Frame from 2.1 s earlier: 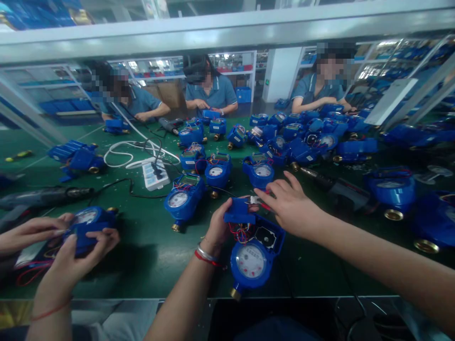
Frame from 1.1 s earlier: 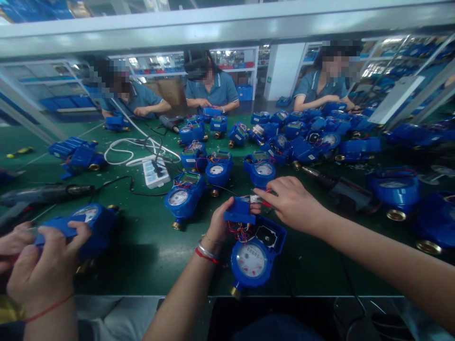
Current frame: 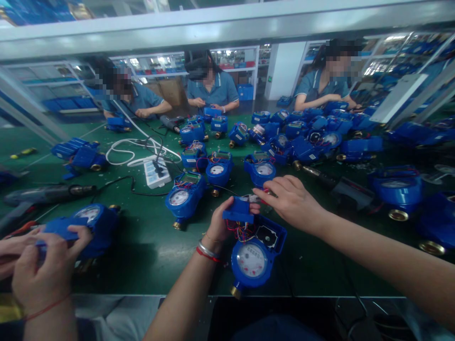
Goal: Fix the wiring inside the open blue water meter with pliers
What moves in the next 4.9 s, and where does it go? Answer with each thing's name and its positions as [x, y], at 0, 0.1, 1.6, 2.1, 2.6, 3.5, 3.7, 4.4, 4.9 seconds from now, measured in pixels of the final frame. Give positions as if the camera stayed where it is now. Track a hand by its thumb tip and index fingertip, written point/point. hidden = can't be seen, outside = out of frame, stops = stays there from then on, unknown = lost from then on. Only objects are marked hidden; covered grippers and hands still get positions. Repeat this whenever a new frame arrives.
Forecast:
right hand: [271, 199]/[256, 191] [270, 199]/[257, 191] [273, 199]/[258, 191] [273, 200]/[258, 191] [272, 202]/[255, 191] [274, 202]/[260, 188] stops

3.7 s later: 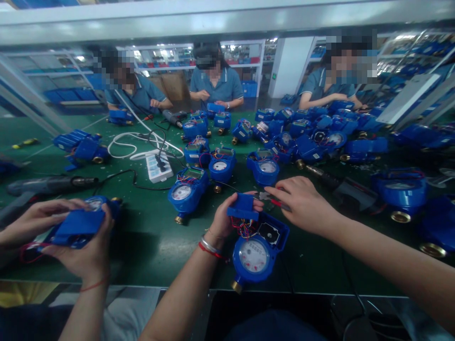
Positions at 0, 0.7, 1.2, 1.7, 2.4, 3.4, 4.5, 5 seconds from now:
red-handled pliers: [274, 200] [272, 202] [272, 201] [275, 194] [288, 238] [297, 222] [292, 220] [296, 220]
left hand: [239, 194]/[255, 190] [241, 194]/[259, 194] [241, 194]/[258, 193] [238, 194]/[256, 193] [248, 209]/[262, 198] [240, 196]/[247, 191] unknown
right hand: [281, 203]/[267, 189] [281, 204]/[265, 190] [279, 202]/[264, 188] [278, 198]/[267, 185] [297, 238]/[275, 223] [296, 228]/[288, 213] [294, 226]/[288, 211] [299, 229]/[295, 214]

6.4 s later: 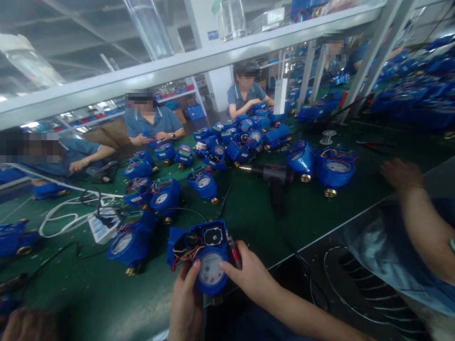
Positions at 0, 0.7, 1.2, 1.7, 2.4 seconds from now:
open blue water meter: [206, 259] [185, 282] [238, 223] stops
red-handled pliers: [235, 254] [217, 263] [264, 229] [318, 199] [279, 213]
left hand: [201, 260]/[199, 251] [178, 286]/[171, 276] [231, 224]/[232, 219] unknown
right hand: [222, 263]/[229, 252] [208, 278]/[212, 263] [257, 235]/[259, 229] [312, 203]/[315, 191] [273, 217]/[272, 212]

